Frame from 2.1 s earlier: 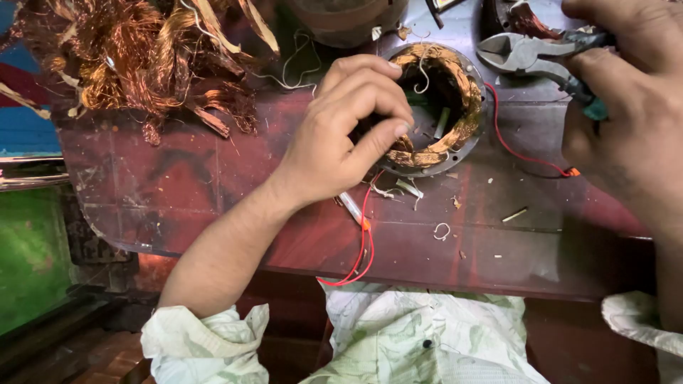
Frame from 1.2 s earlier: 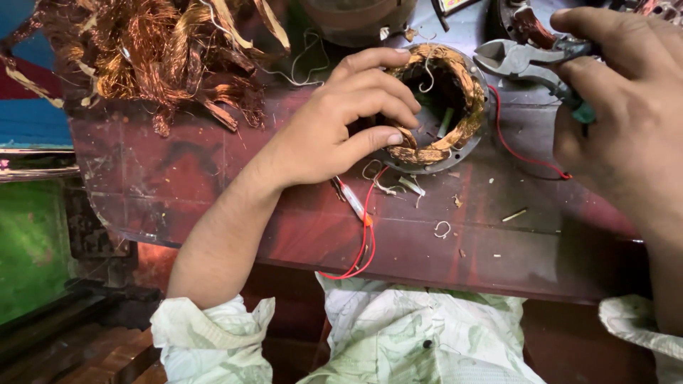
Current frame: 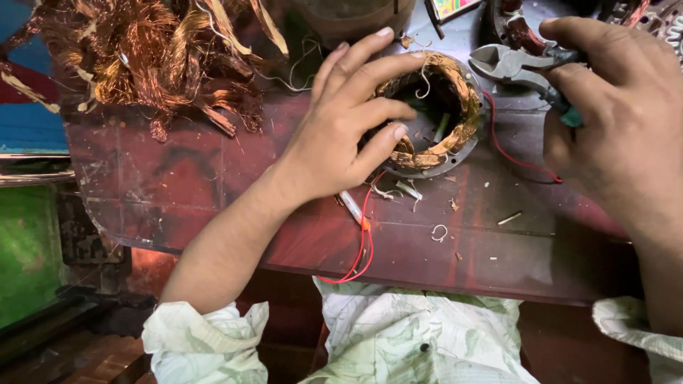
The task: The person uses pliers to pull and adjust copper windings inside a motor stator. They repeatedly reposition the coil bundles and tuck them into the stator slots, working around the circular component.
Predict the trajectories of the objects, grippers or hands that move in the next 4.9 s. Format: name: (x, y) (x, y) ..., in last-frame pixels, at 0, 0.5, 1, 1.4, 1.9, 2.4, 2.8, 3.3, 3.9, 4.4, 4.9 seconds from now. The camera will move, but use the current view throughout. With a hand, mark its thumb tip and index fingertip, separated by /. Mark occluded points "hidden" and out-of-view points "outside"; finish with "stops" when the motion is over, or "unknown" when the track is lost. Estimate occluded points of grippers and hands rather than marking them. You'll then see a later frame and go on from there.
cutting pliers with green and black handles: (536, 71) (540, 64) (541, 69) (536, 67) (549, 54) (548, 70) (582, 60) (557, 70) (538, 82) (512, 113) (524, 83)
left hand: (399, 131)/(406, 118) (394, 100)/(391, 91) (408, 139)/(404, 130) (364, 120)/(336, 87) (370, 109)/(363, 60) (425, 164)/(421, 121) (429, 154)/(424, 146) (420, 148)/(412, 147) (428, 119)/(416, 115) (425, 165)/(434, 107) (444, 174)/(419, 127)
right hand: (564, 104)/(556, 85) (570, 101)/(561, 82) (570, 104)/(561, 82) (568, 103)/(563, 83) (556, 91)/(567, 82) (585, 105)/(556, 55) (605, 101)/(578, 49) (581, 119)/(563, 81) (577, 112)/(556, 83) (565, 139)/(536, 106) (560, 124)/(546, 89)

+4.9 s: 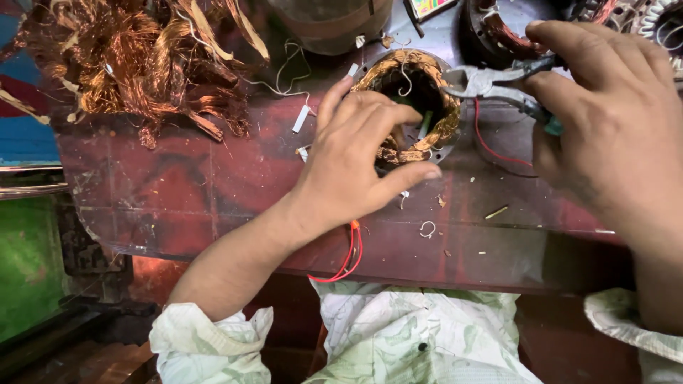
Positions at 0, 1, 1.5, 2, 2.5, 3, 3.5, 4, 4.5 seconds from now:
motor stator with copper windings: (406, 110) (409, 149) (404, 150) (403, 150) (405, 150) (404, 152) (408, 147) (411, 149) (412, 151)
cutting pliers with green and black handles: (510, 86) (477, 97) (452, 84) stops
left hand: (436, 176)/(409, 130) (401, 142)/(405, 86) (404, 134)/(405, 84) (413, 137)/(407, 83) (401, 131)/(407, 86) (416, 140)/(411, 83) (409, 133)/(411, 79) (406, 132)/(413, 88) (407, 132)/(411, 88)
right hand: (549, 124)/(534, 89) (478, 143)/(508, 107) (442, 169)/(426, 126) (422, 179)/(426, 146) (442, 170)/(424, 141) (440, 163)/(432, 139) (451, 156)/(428, 119) (463, 162)/(438, 107) (472, 129)/(447, 96)

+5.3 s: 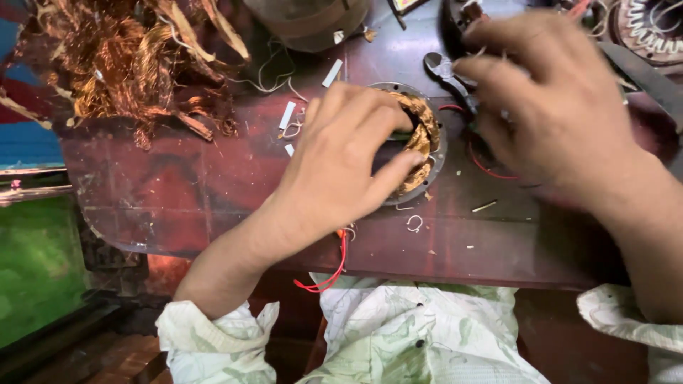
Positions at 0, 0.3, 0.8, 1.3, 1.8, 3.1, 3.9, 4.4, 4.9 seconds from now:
cutting pliers with green and black handles: (457, 85) (457, 85) (457, 85) (457, 85) (457, 85) (477, 95) (614, 44) (525, 58) (483, 109)
left hand: (414, 157)/(399, 134) (407, 146)/(396, 135) (418, 191)/(425, 157) (398, 223)/(425, 156) (419, 215)/(430, 157) (411, 141)/(437, 112) (412, 136)/(437, 110) (412, 116)/(411, 105) (397, 118)/(390, 94)
right hand: (499, 101)/(477, 76) (440, 153)/(433, 118) (461, 132)/(441, 107) (485, 131)/(444, 102) (478, 133)/(447, 102) (501, 137)/(529, 105) (619, 81)/(589, 52) (571, 82)/(544, 37) (551, 106)/(509, 85)

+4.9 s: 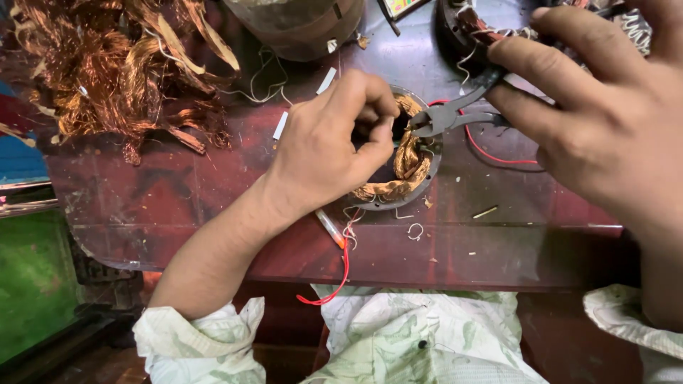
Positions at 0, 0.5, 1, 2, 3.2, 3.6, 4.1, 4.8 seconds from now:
motor stator with copper windings: (386, 146) (381, 148) (383, 145) (387, 143) (371, 146) (376, 146) (384, 180) (391, 196)
cutting pliers with green and black handles: (473, 111) (465, 117) (464, 117) (503, 42) (524, 20) (513, 29) (511, 31) (455, 88)
left hand: (388, 122)/(379, 99) (395, 126)/(388, 114) (395, 120)/(393, 111) (405, 130)/(418, 118) (352, 130)/(344, 73) (370, 105)/(367, 88) (394, 151)/(402, 119) (401, 169)/(423, 118)
right hand: (541, 106)/(499, 86) (529, 129)/(500, 96) (537, 135)/(524, 120) (568, 82)/(546, 61) (585, 89)/(558, 43) (572, 90)/(545, 42) (564, 95)/(544, 53) (456, 130)/(473, 98)

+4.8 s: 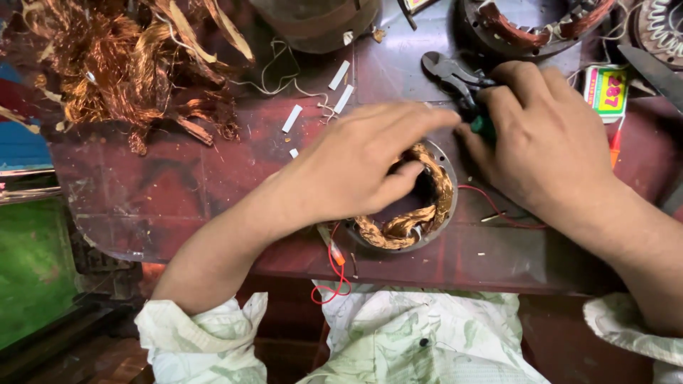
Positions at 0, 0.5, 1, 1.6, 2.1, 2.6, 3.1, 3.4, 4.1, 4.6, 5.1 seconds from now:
motor stator with copper windings: (400, 194) (400, 197) (403, 196) (398, 196) (397, 200) (385, 203) (381, 196) (396, 196) stops
left hand: (412, 167)/(437, 115) (422, 178)/(434, 142) (410, 115)/(414, 115) (416, 112)/(408, 115) (405, 110)/(413, 121) (398, 94)/(383, 114) (406, 112)/(407, 114) (400, 104)/(392, 119) (398, 102)/(391, 93) (410, 136)/(395, 117) (407, 203)/(409, 189)
right hand: (467, 129)/(487, 96) (452, 199)/(442, 118) (449, 209)/(423, 103) (416, 204)/(414, 107) (453, 205)/(412, 109) (436, 224)/(422, 121) (426, 218)/(419, 125) (411, 200)/(409, 117) (450, 240)/(418, 191) (449, 232)/(436, 187) (449, 237)/(435, 189)

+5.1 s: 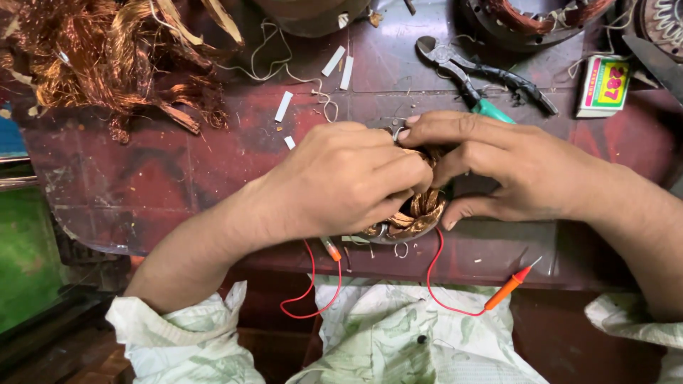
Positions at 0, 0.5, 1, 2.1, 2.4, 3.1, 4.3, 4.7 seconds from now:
left hand: (407, 194)/(410, 180) (411, 194)/(409, 163) (408, 196)/(408, 172) (386, 215)/(379, 210) (389, 204)/(391, 201) (405, 194)/(403, 191) (400, 196)/(404, 195) (403, 203)/(408, 192)

